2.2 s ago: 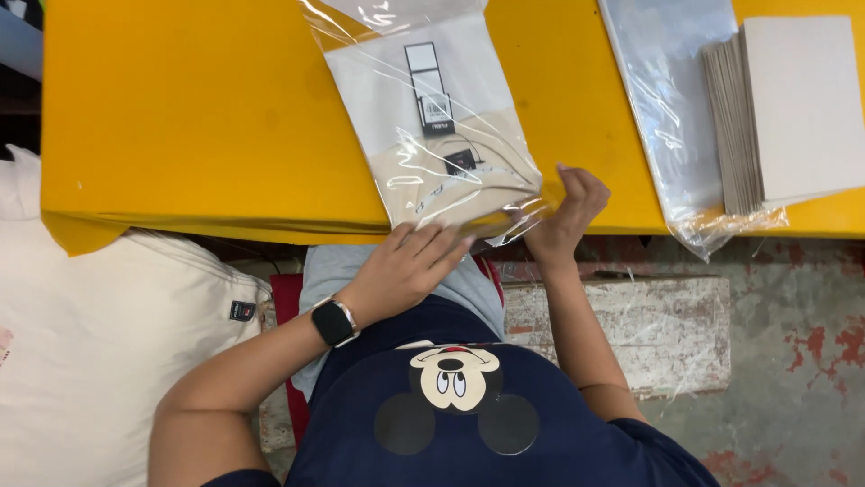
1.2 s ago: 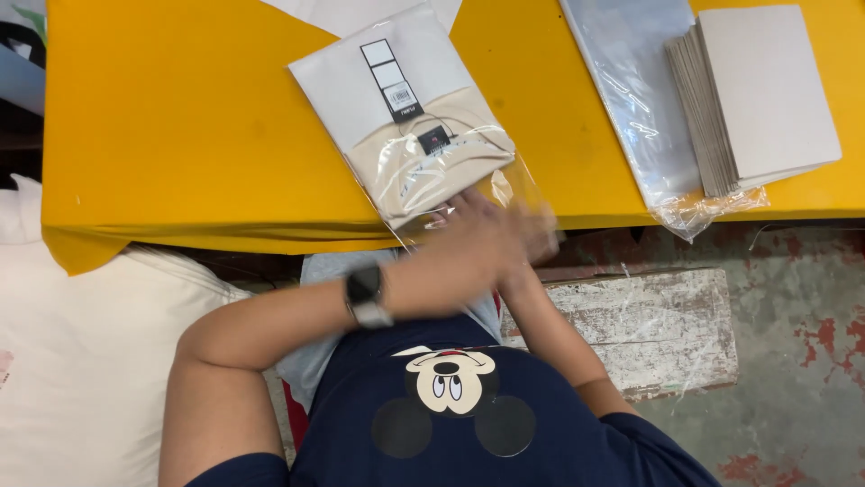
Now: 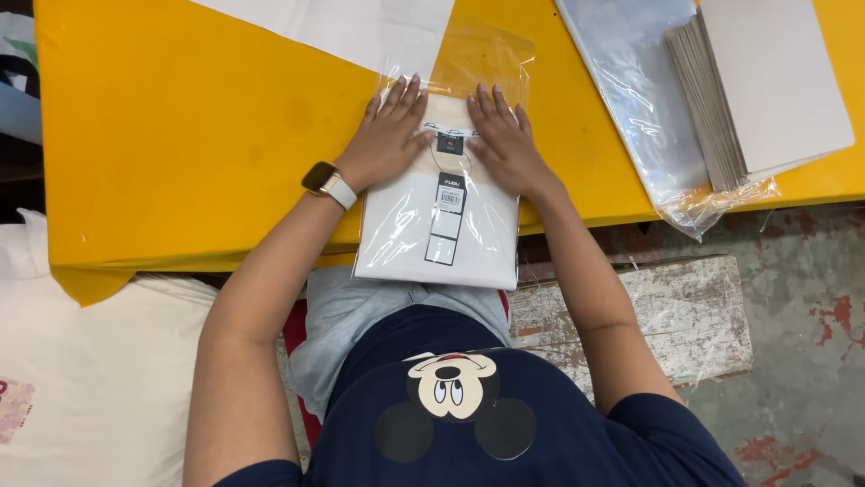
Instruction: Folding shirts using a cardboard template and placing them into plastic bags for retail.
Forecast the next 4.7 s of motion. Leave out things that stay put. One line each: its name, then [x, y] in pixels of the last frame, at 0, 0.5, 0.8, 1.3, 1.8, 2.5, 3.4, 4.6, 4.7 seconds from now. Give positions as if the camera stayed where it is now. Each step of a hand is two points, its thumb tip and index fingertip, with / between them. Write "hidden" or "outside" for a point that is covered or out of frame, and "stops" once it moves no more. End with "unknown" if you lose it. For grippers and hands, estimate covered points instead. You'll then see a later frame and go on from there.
folded cream shirt in clear plastic bag: [439, 189] [444, 168] [429, 12] [430, 66] [432, 62] [419, 55] [428, 58] [427, 51] [426, 51]
left hand: [427, 126]/[424, 83] [393, 66]/[367, 63] [360, 5]/[345, 13] [335, 138]/[357, 108] [367, 74]/[366, 40] [417, 149]/[416, 88] [445, 141]/[442, 92] [428, 155]/[427, 100] [425, 154]/[425, 101]
right hand: [481, 136]/[480, 88] [531, 79]/[532, 91] outside [538, 116]/[527, 103] [488, 113]/[491, 102] [389, 216]/[390, 210] [389, 211]/[389, 207] [381, 208]/[385, 205] [381, 210]/[384, 206]

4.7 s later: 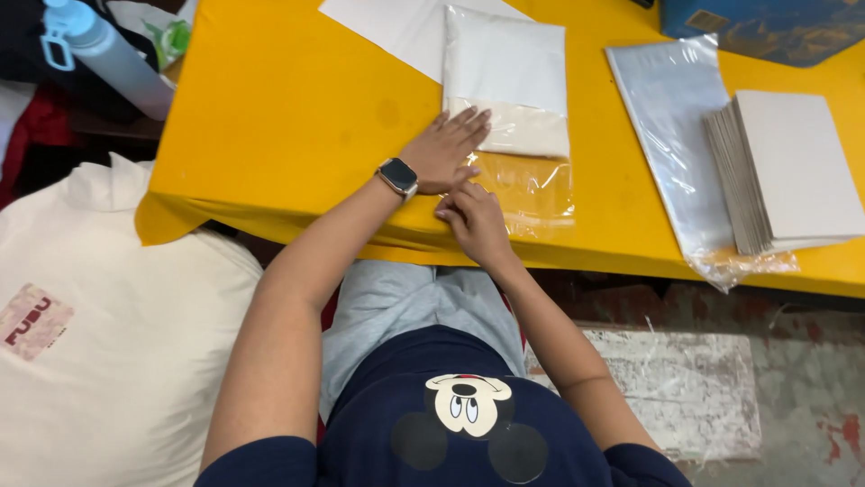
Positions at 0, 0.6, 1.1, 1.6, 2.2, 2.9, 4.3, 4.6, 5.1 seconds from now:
folded cream shirt in clear plastic bag: [506, 87] [505, 104] [508, 97] [518, 93] [512, 133] [510, 142] [489, 153] stops
left hand: [481, 174]/[489, 131] [479, 168]/[489, 123] [480, 167]/[492, 122] [459, 132]/[471, 93] [442, 279]/[470, 217] [446, 171]/[449, 180] [481, 183]/[481, 133] [492, 197]/[493, 119] [491, 194]/[490, 121]
right hand: [437, 211]/[441, 208] [442, 214]/[445, 214] [619, 332]/[617, 334] [610, 213]/[609, 199] [562, 245]/[551, 216] [594, 174]/[575, 183] [550, 207]/[551, 197] [489, 145]/[492, 107] [486, 150]/[488, 112]

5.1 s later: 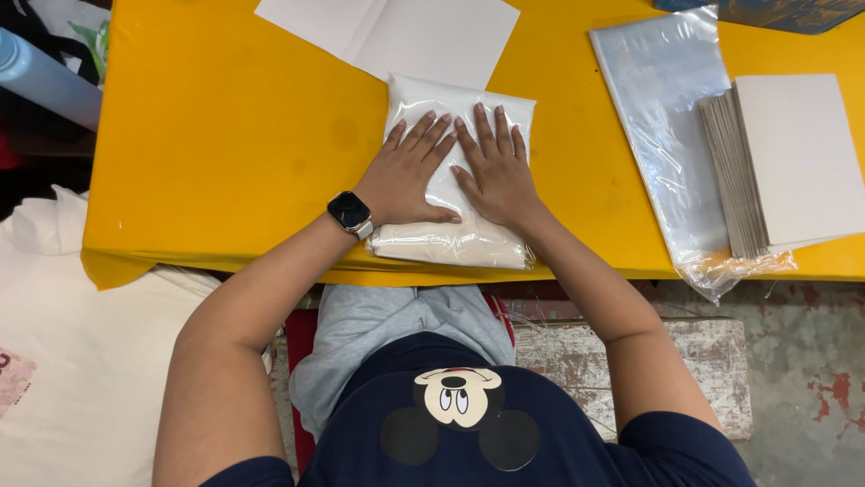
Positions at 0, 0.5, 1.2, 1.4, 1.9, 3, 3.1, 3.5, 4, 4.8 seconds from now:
folded cream shirt in clear plastic bag: [454, 172] [455, 175] [449, 185] [450, 180] [453, 186] [459, 178] [456, 176] [456, 178] [451, 174] [481, 176]
left hand: [462, 221]/[457, 136] [465, 221]/[455, 136] [435, 216]/[435, 145] [435, 215]/[433, 142] [428, 230]/[425, 145] [440, 131]/[419, 87] [415, 116]/[400, 73] [444, 230]/[429, 182] [435, 224]/[417, 173] [380, 197]/[406, 189]
right hand: [456, 168]/[456, 124] [456, 171]/[455, 125] [514, 221]/[523, 229] [543, 195]/[551, 200] [487, 286]/[487, 277] [501, 135]/[509, 101] [563, 134]/[557, 116] [534, 189]/[537, 206] [505, 218]/[512, 181] [594, 191]/[581, 172]

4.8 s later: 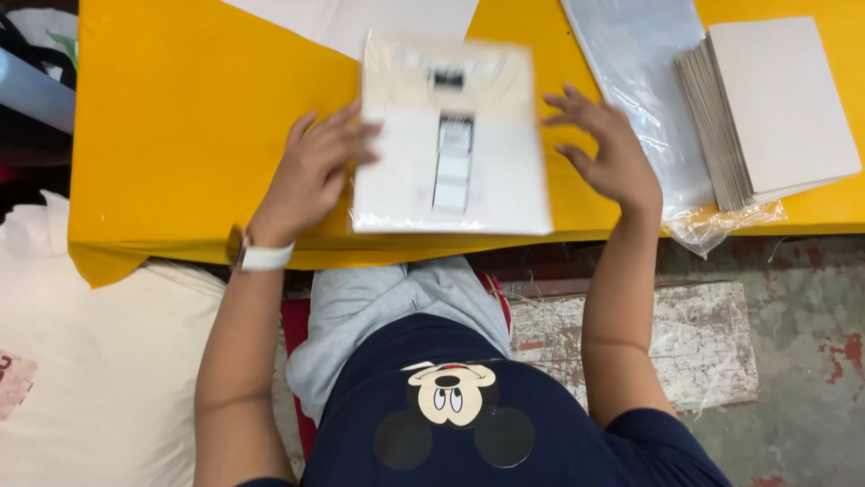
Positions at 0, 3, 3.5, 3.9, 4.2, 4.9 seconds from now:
cream FUBU T-shirt: [101, 379] [114, 373] [111, 368] [112, 381] [47, 484] outside
left hand: [351, 165]/[375, 153] outside outside outside outside outside

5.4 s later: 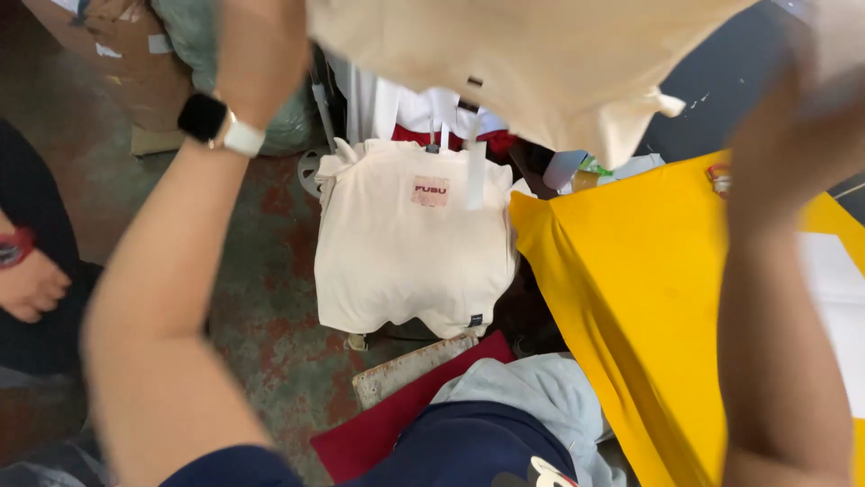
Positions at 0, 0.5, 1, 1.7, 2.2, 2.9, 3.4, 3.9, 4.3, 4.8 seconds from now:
cream FUBU T-shirt: [520, 54] [702, 218] [816, 345] [803, 449] [802, 420] [799, 377] [799, 384] [756, 381] [729, 389] [802, 372]
right hand: [711, 137]/[696, 139] outside outside outside outside outside outside outside outside outside

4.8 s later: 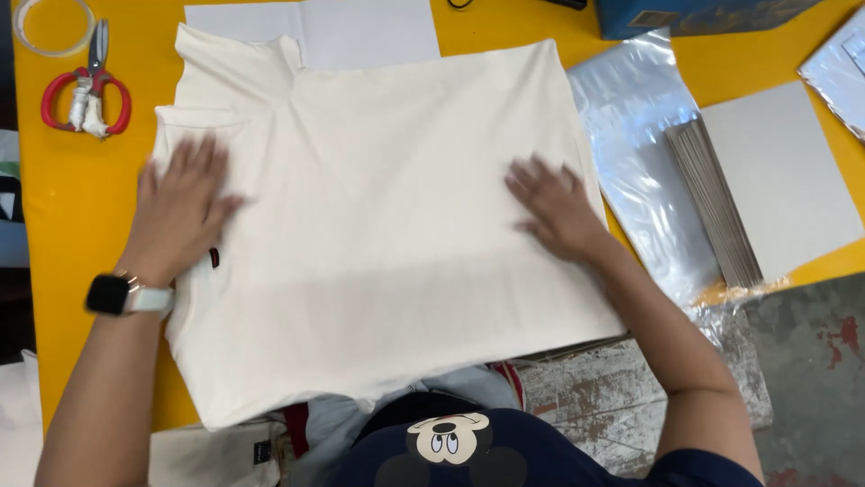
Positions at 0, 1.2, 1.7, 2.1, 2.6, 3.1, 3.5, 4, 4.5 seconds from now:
cream FUBU T-shirt: [392, 223] [395, 267] [404, 219] [404, 221] [395, 250] [388, 243] [373, 248] [389, 236] [381, 243]
grey cardboard template sheet: [781, 180] [781, 180] [754, 166] [597, 228] [374, 317] [365, 314] stops
left hand: [216, 178]/[198, 128] [241, 467]/[202, 462] [181, 179]/[151, 179] [157, 165]/[150, 183] [172, 193]/[173, 215] [177, 196]/[160, 206] [171, 198]/[141, 204] [185, 215]/[179, 191] [161, 203]/[139, 194]
right hand: [534, 200]/[533, 156] [629, 323]/[654, 313] [730, 220]/[778, 199] unknown

